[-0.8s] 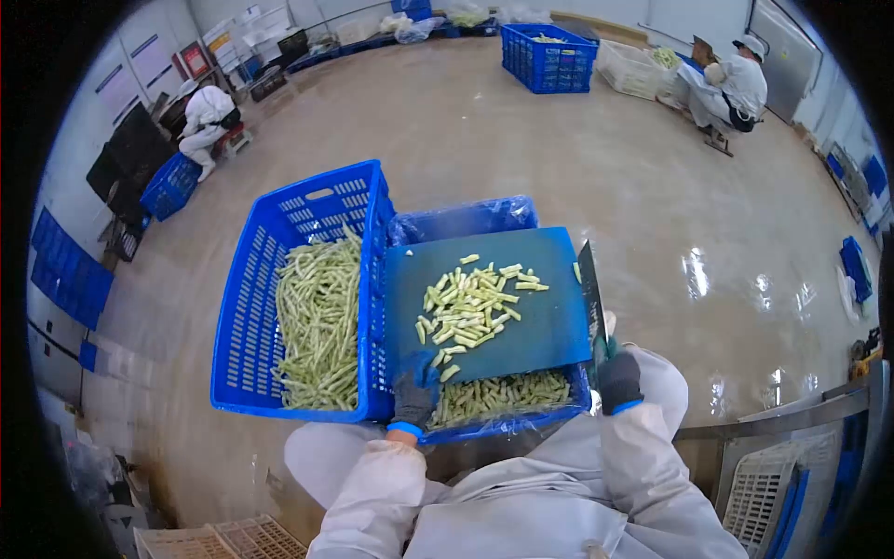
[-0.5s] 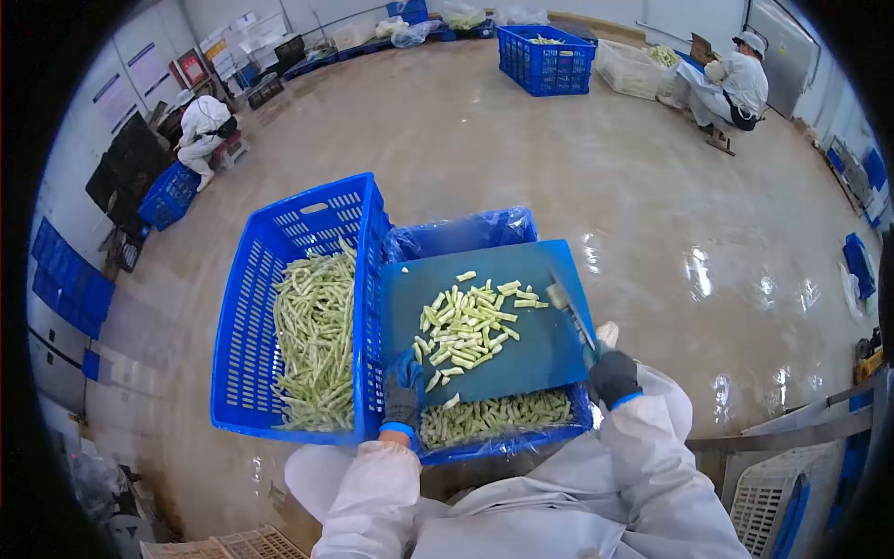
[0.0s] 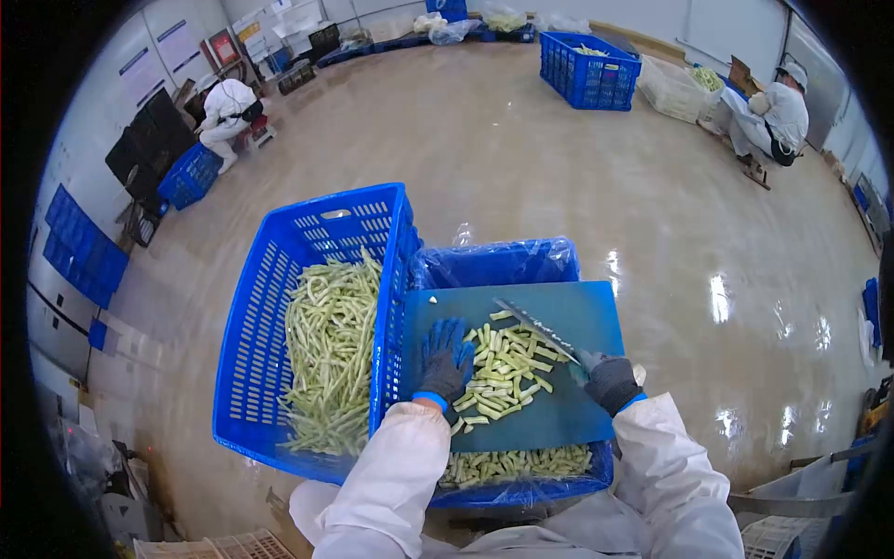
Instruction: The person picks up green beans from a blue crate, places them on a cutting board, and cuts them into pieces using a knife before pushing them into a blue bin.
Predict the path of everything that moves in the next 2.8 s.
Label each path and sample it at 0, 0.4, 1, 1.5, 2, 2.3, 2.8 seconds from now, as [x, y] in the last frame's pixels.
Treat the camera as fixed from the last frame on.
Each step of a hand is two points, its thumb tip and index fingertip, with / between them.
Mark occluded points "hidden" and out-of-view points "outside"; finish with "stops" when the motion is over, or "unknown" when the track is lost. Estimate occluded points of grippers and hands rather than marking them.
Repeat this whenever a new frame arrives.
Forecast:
cleaver knife: [545, 335] [533, 407] [537, 460] [547, 367] [558, 360] [561, 355] [559, 363]
pile of chopped green beans: [503, 369] [504, 431] hidden hidden hidden hidden hidden
left hand: [468, 350]/[457, 323] [479, 414]/[476, 388] [413, 469]/[425, 452] [321, 410]/[297, 384] [348, 411]/[327, 371] [345, 419]/[317, 378] [340, 420]/[322, 383]
right hand: [577, 373]/[586, 359] [578, 433]/[578, 420] [584, 482]/[578, 466] [571, 416]/[568, 419] [579, 408]/[579, 411] [581, 404]/[578, 409] [577, 412]/[576, 413]

